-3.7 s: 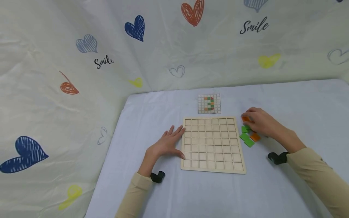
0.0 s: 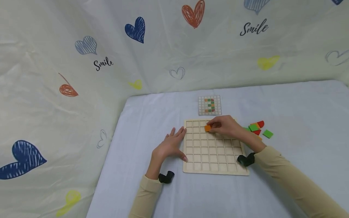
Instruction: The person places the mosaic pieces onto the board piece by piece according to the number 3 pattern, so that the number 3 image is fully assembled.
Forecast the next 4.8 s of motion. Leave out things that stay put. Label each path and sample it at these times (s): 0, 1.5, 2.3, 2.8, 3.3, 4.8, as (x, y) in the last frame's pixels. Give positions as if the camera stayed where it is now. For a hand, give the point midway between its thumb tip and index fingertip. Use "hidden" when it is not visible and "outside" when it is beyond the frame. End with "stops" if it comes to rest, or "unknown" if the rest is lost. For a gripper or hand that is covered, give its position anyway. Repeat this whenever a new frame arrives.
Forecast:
green square tile: (254, 127) (254, 127) (254, 127) (254, 127) (253, 127) (220, 128)
right hand: (214, 128) (223, 128) (247, 129) (256, 130) (256, 130) (223, 130)

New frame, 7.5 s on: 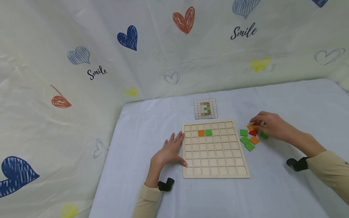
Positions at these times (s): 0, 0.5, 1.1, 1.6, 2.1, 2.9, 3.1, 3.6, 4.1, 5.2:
red quarter-circle tile: hidden (257, 125) (257, 126) (249, 124) (240, 125) (222, 130) (219, 131) (216, 132) stops
right hand: (258, 128) (261, 127) (260, 128) (253, 125) (243, 126) (225, 129) (222, 129) (218, 130) (220, 129) (240, 130)

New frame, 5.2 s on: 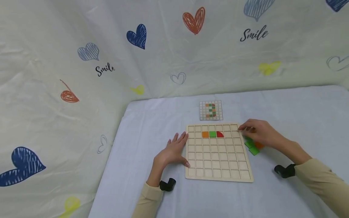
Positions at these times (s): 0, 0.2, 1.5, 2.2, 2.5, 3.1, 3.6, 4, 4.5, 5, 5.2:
green square tile: (247, 136) (247, 136) (247, 134) (240, 136) (234, 137) (224, 140) stops
right hand: (246, 133) (249, 134) (253, 134) (246, 138) (240, 139) (229, 140) (226, 142) (226, 142) (233, 142) (249, 142) (252, 144)

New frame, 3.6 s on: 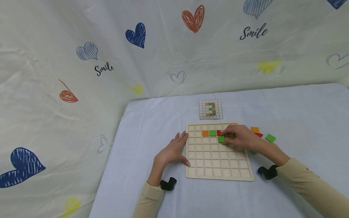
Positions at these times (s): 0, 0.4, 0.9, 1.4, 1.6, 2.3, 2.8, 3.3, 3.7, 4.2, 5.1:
green square tile: (250, 144) (250, 144) (250, 144) (250, 144) (250, 144) (250, 144) (250, 141) (248, 141) (244, 141) (240, 142) (226, 145)
right hand: (227, 141) (227, 141) (234, 140) (249, 140) (252, 142) (254, 146) (254, 142) (253, 143) (250, 144) (245, 145) (231, 147)

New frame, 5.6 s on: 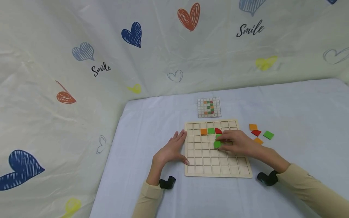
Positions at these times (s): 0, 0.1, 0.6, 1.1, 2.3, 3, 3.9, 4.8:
right hand: (223, 146) (221, 146) (217, 147) (217, 147) (239, 144) (255, 132) (256, 129) (254, 128)

